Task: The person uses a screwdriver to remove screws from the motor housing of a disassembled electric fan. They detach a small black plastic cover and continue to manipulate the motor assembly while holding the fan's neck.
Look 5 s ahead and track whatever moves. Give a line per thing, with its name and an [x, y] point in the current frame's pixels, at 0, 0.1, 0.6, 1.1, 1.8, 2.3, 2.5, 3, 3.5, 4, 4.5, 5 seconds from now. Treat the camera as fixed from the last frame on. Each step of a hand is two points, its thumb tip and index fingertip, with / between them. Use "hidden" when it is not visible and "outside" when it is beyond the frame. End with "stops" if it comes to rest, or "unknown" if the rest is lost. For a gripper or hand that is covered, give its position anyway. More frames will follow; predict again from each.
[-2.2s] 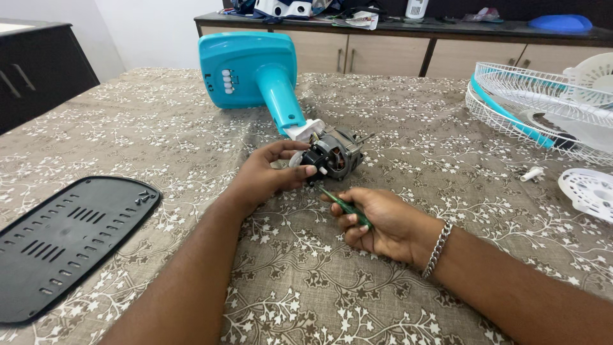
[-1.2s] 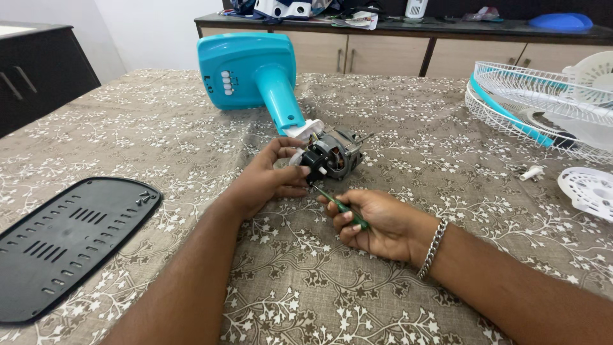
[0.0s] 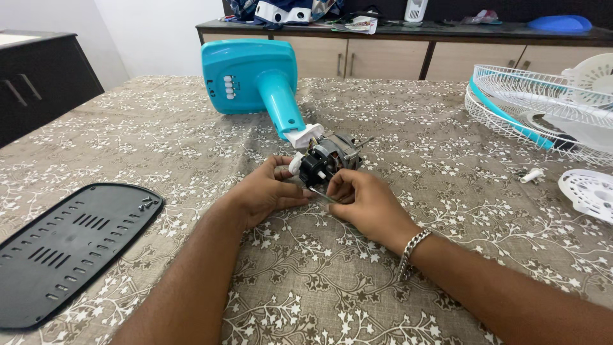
green-handled screwdriver: [333, 200] [333, 199] [351, 219] [322, 196] [343, 222] [324, 196] [323, 197] [322, 195] [344, 226] [321, 198] [341, 203] [343, 213]
left hand: [302, 192]/[295, 164] [303, 192]/[296, 164] [300, 189]/[296, 164] [298, 191]/[296, 163] [300, 191]/[297, 163] [302, 190]/[298, 164] [302, 190]/[299, 164] [300, 189]/[298, 164] [302, 190]/[297, 163] [313, 191]/[296, 164] [312, 178]/[299, 158] [313, 183]/[302, 153]
right hand: [327, 210]/[330, 199] [328, 204]/[331, 194] [332, 199]/[324, 207] [326, 202]/[323, 201] [326, 204]/[320, 202] [331, 204]/[324, 201] [329, 202]/[323, 199] [330, 202]/[323, 198] [320, 207]/[329, 201] [317, 204]/[326, 196] [342, 214]/[346, 223] [343, 200]/[332, 215]

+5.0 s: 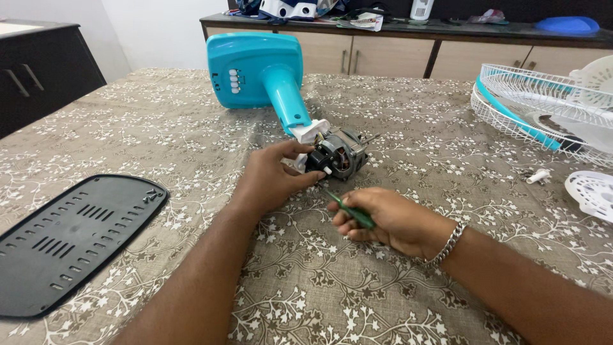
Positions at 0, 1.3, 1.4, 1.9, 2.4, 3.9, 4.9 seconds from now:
green-handled screwdriver: [349, 210] [348, 183] [348, 182] [343, 176] [340, 178] [356, 183] [361, 188]
left hand: [320, 179]/[309, 148] [321, 178]/[312, 152] [320, 177]/[311, 152] [320, 177]/[311, 152] [321, 179]/[312, 151] [328, 171]/[324, 140] [327, 168]/[322, 143]
right hand: [349, 197]/[337, 212] [325, 201]/[332, 198] [321, 199]/[327, 195] [316, 188]/[326, 190] [321, 192]/[329, 191] [353, 160]/[333, 158] [350, 171]/[333, 178]

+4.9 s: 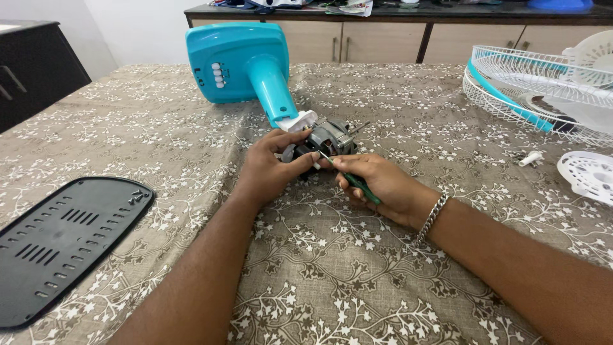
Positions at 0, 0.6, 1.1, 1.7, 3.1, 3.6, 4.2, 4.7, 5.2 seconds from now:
green-handled screwdriver: [351, 177] [348, 180] [349, 178] [327, 158] [338, 163] [347, 171] [348, 174] [328, 157] [338, 164]
left hand: [315, 159]/[309, 134] [315, 158]/[308, 132] [316, 158]/[309, 132] [318, 161]/[309, 131] [320, 160]/[312, 146] [319, 159]/[312, 144] [319, 162]/[308, 144] stops
right hand: [338, 161]/[322, 169] [336, 164]/[321, 171] [339, 162]/[325, 165] [332, 163]/[325, 166] [343, 166]/[344, 162] [346, 161]/[339, 179] [345, 163]/[333, 178] [335, 162]/[330, 172] [339, 160]/[336, 181]

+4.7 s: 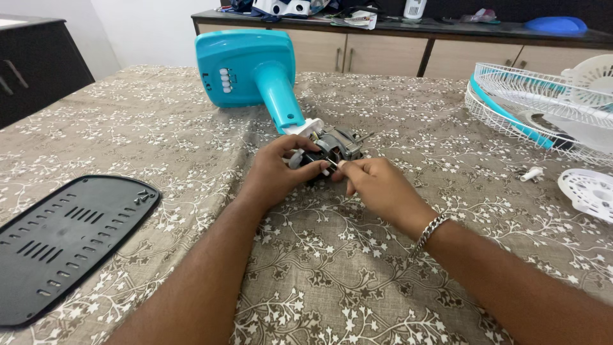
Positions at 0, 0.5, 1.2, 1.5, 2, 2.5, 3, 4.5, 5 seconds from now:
green-handled screwdriver: [334, 165] [343, 172] [336, 165] [349, 170] [339, 169] [342, 167] [344, 168] [344, 163] [345, 161]
left hand: [324, 168]/[313, 152] [324, 168]/[312, 152] [324, 168]/[311, 152] [323, 168]/[311, 152] [321, 169]/[309, 153] [321, 167]/[309, 151] [321, 168]/[309, 151] [307, 177]/[310, 152] [309, 173]/[311, 152]
right hand: [341, 170]/[335, 180] [345, 168]/[340, 189] [345, 167]/[347, 176] [340, 171]/[346, 168] [340, 175]/[338, 181] [339, 172]/[338, 168] [340, 171]/[340, 166] [344, 168]/[349, 173] [346, 166]/[346, 171]

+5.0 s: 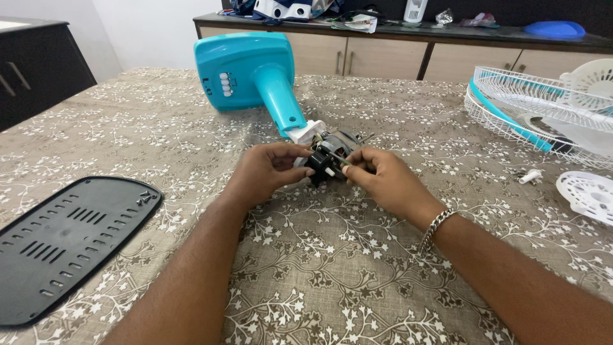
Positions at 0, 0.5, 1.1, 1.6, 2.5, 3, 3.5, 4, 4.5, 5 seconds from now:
green-handled screwdriver: [346, 163] [360, 153] [361, 165] [337, 165] [356, 198] [365, 215] [322, 224] [326, 223] [360, 151] [369, 191]
left hand: [309, 175]/[311, 154] [311, 169]/[311, 156] [314, 173]/[312, 157] [311, 172]/[310, 156] [307, 173]/[308, 159] [312, 186]/[315, 151] [312, 184]/[317, 150] [315, 188]/[315, 153] [318, 189]/[314, 151] [320, 186]/[327, 152]
right hand: [346, 168]/[347, 173] [362, 156]/[356, 150] [356, 169]/[353, 163] [344, 174]/[351, 170] [333, 166]/[341, 156] [348, 201]/[348, 210] [318, 200]/[316, 210] [316, 202]/[315, 211] [352, 159]/[359, 179] [356, 174]/[344, 185]

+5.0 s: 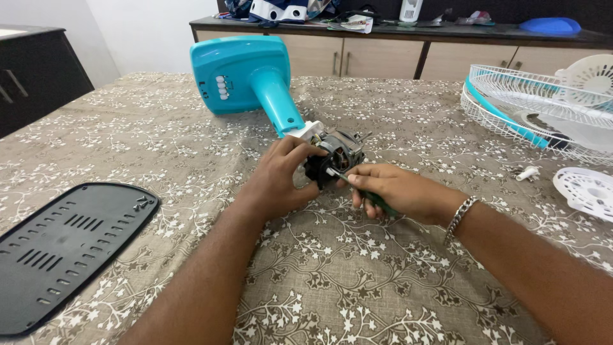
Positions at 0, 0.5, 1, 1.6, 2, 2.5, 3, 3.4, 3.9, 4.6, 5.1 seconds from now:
green-handled screwdriver: [364, 193] [356, 188] [356, 184] [353, 187] [354, 186] [354, 187] [354, 180] [332, 166] stops

